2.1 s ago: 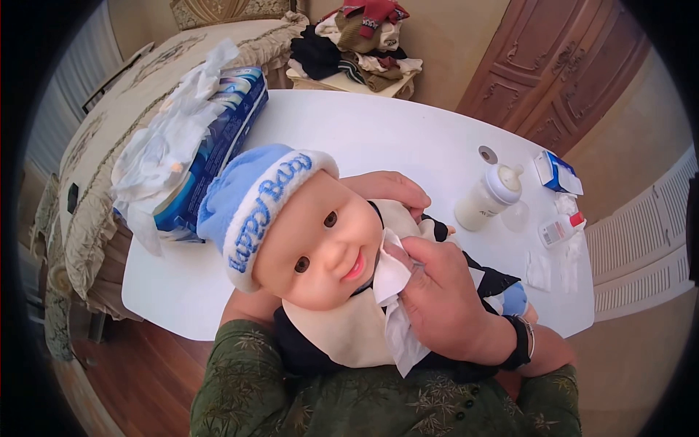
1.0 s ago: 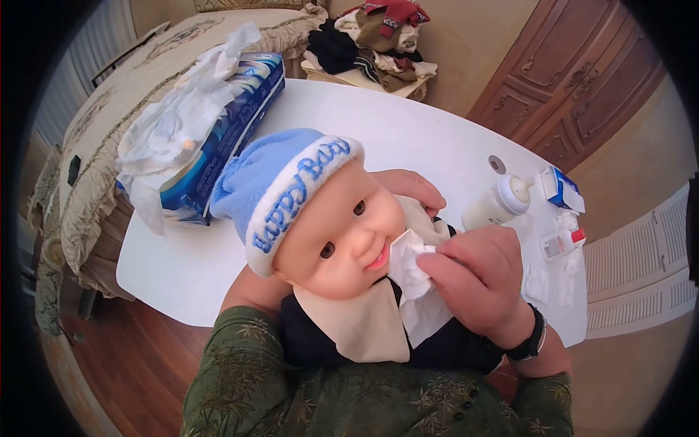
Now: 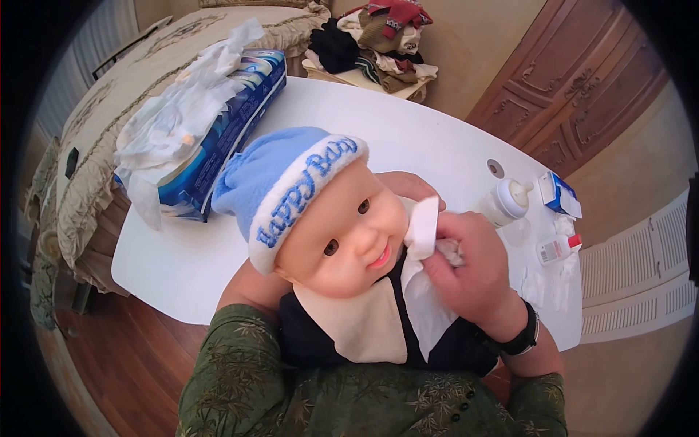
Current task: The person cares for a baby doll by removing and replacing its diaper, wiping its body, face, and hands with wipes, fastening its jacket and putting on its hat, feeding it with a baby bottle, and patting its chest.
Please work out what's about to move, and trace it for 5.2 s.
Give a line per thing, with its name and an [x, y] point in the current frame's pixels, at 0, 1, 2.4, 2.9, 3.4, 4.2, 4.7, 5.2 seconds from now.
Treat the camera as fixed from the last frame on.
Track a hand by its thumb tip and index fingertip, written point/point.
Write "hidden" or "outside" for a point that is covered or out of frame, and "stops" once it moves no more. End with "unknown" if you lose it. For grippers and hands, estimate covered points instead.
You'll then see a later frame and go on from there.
baby doll in blue hat and black jacket: [388, 287] [419, 272] [386, 284] stops
baby bottle with milk: [502, 203] [502, 203] [525, 226] [475, 281] [464, 284] stops
white wipe: [422, 273] [529, 276] stops
right hand: [423, 256]/[425, 231] [533, 253]/[535, 242] [504, 257]/[508, 224] [472, 326]/[488, 253] stops

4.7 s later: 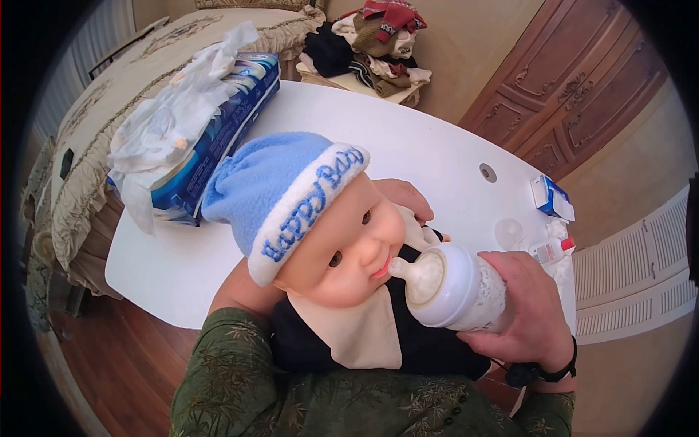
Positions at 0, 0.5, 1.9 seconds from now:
baby doll in blue hat and black jacket: [379, 291] [377, 292] [379, 268]
baby bottle with milk: [458, 290] [457, 292] [503, 291]
left hand: [395, 253]/[422, 198] [387, 261]/[414, 202] [330, 217]/[347, 188]

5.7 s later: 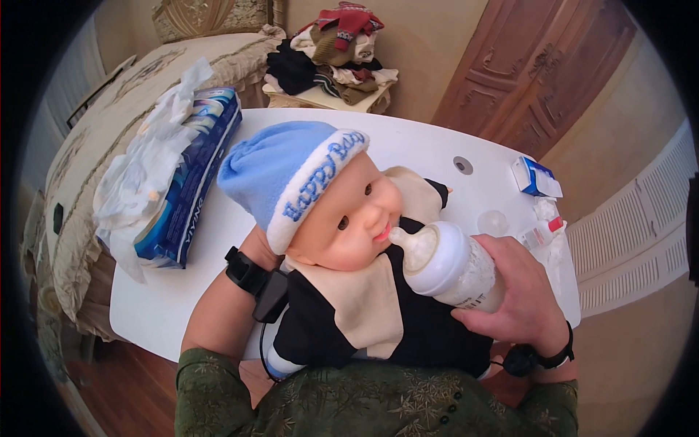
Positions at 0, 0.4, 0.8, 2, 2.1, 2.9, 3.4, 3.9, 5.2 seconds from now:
baby bottle with milk: [452, 267] [584, 237] [573, 254] [558, 246] stops
white wipe: [514, 266] [514, 266] [514, 266] [503, 273] [503, 272] [387, 243] [389, 242] [413, 205] [405, 229]
right hand: [462, 312]/[473, 242] [556, 259]/[574, 226] [558, 258]/[574, 247] [503, 256]/[508, 249] [512, 251]/[515, 246] [393, 255]/[388, 241] [398, 251]/[392, 237] [410, 223]/[411, 212] [406, 240]/[406, 228]

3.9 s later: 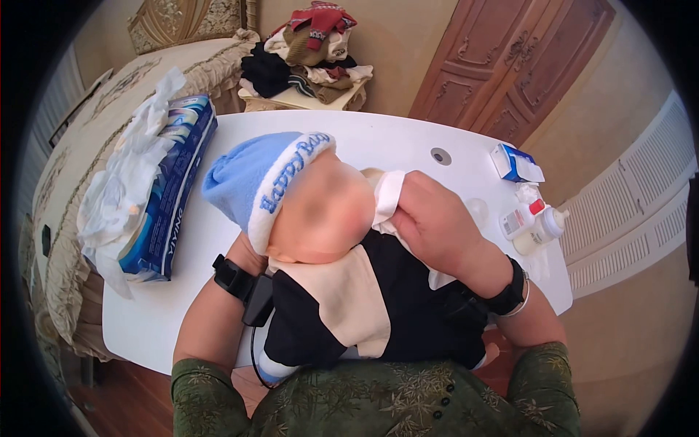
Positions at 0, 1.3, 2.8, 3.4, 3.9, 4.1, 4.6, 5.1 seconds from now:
baby doll in blue hat and black jacket: hidden [361, 265] [357, 282] hidden hidden hidden [382, 275] [334, 256]
white wipe: [388, 199] [382, 224] [353, 239] [453, 223] [465, 228] [415, 180] stops
right hand: [387, 217]/[387, 206] [384, 234]/[382, 223] [368, 258]/[344, 243] [462, 208]/[449, 199] [471, 214]/[464, 198] [457, 287]/[455, 236] [452, 298]/[445, 247] [389, 248]/[377, 210]

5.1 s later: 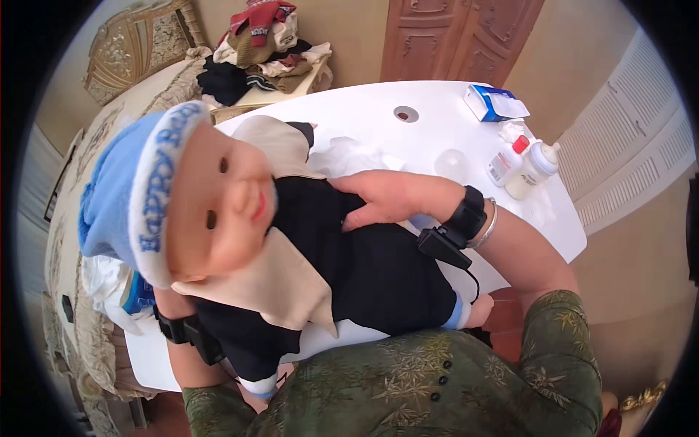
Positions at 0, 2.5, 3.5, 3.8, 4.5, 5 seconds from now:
baby doll in blue hat and black jacket: [295, 251] hidden [275, 261] [280, 257] [302, 241] [313, 227]
right hand: [347, 230]/[330, 192] [287, 280]/[288, 163] [291, 286]/[296, 179] [323, 279]/[328, 176] [329, 256]/[344, 169] [370, 325]/[325, 293]

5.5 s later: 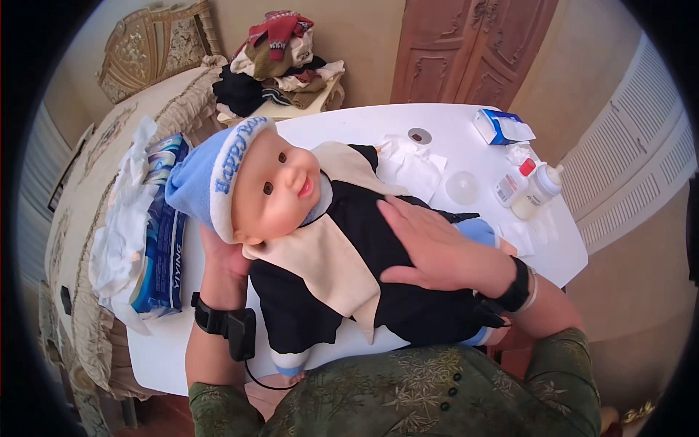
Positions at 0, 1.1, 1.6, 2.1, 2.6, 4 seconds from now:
baby doll in blue hat and black jacket: [339, 235] hidden hidden hidden [347, 255] [351, 265]
right hand: [386, 272]/[384, 203] [348, 172]/[337, 156] [344, 170]/[333, 158] [376, 236]/[367, 179] [395, 251]/[385, 202] [392, 286]/[385, 203]

